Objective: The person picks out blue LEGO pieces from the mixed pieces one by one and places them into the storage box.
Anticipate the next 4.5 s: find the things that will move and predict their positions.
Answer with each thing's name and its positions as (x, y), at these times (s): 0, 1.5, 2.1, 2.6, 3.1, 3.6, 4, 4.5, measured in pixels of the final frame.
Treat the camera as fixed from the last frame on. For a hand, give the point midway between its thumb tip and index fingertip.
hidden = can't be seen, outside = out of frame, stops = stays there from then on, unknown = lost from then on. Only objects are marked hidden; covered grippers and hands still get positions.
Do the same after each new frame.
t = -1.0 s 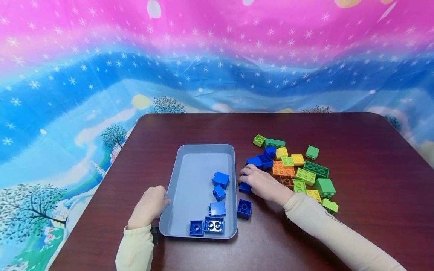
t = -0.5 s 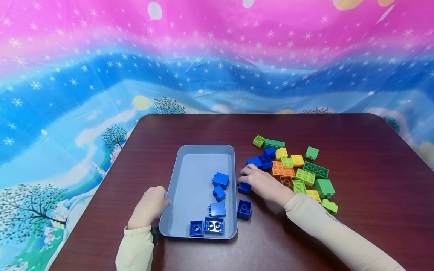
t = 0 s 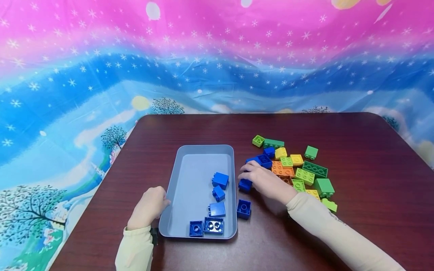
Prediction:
long blue LEGO brick: (246, 184) (241, 177) (236, 175) (231, 173) (225, 171) (221, 168) (218, 166) (216, 165)
right hand: (246, 182) (243, 175) (238, 172) (233, 170) (228, 167) (223, 167) (220, 166) (217, 165)

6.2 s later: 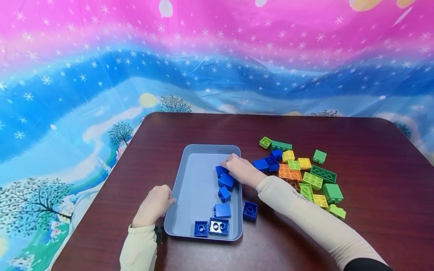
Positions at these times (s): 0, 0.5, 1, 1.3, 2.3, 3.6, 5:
right hand: (226, 170) (227, 169) (229, 170) (230, 171) (233, 176) (238, 183) (242, 189)

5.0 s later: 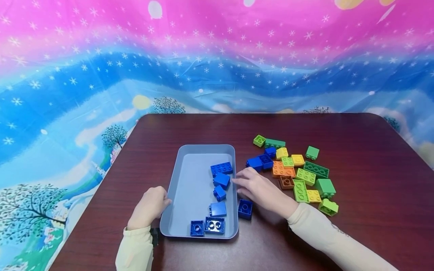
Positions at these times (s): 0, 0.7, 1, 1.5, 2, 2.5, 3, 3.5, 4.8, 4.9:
dark blue square LEGO brick: (245, 209) (245, 209) (245, 209) (245, 209) (245, 209) (245, 210) (245, 209) (246, 207) (244, 187) (244, 185)
right hand: (236, 188) (238, 192) (239, 194) (241, 198) (241, 206) (244, 212) (243, 210) (244, 208) (243, 187) (242, 186)

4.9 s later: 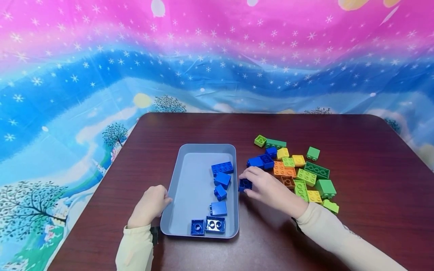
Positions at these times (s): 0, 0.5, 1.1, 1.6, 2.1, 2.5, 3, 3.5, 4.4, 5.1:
dark blue square LEGO brick: (245, 184) (245, 180) (244, 175) (242, 170) (238, 166) (235, 161) (231, 156) (228, 156) stops
right hand: (243, 186) (243, 180) (242, 175) (240, 170) (235, 168) (232, 164) (230, 159) stops

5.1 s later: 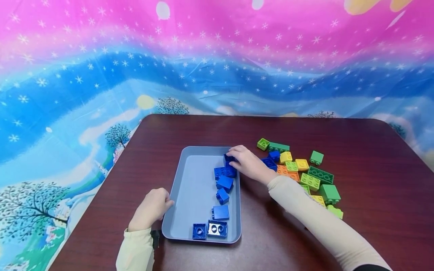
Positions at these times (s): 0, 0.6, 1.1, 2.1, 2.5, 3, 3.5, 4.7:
right hand: (230, 160) (236, 163) (245, 161) (256, 161) (258, 163) (258, 165) (258, 168) (259, 171)

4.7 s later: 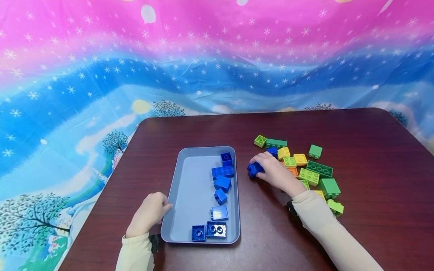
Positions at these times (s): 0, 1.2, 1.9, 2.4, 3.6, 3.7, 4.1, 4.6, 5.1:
tall blue LEGO brick: (255, 169) (251, 168) (246, 171) (240, 175) (226, 190) (224, 193) (216, 209) (213, 215) (211, 215)
right hand: (255, 170) (250, 168) (245, 172) (239, 175) (227, 191) (226, 193) (217, 208) (214, 217) (213, 217)

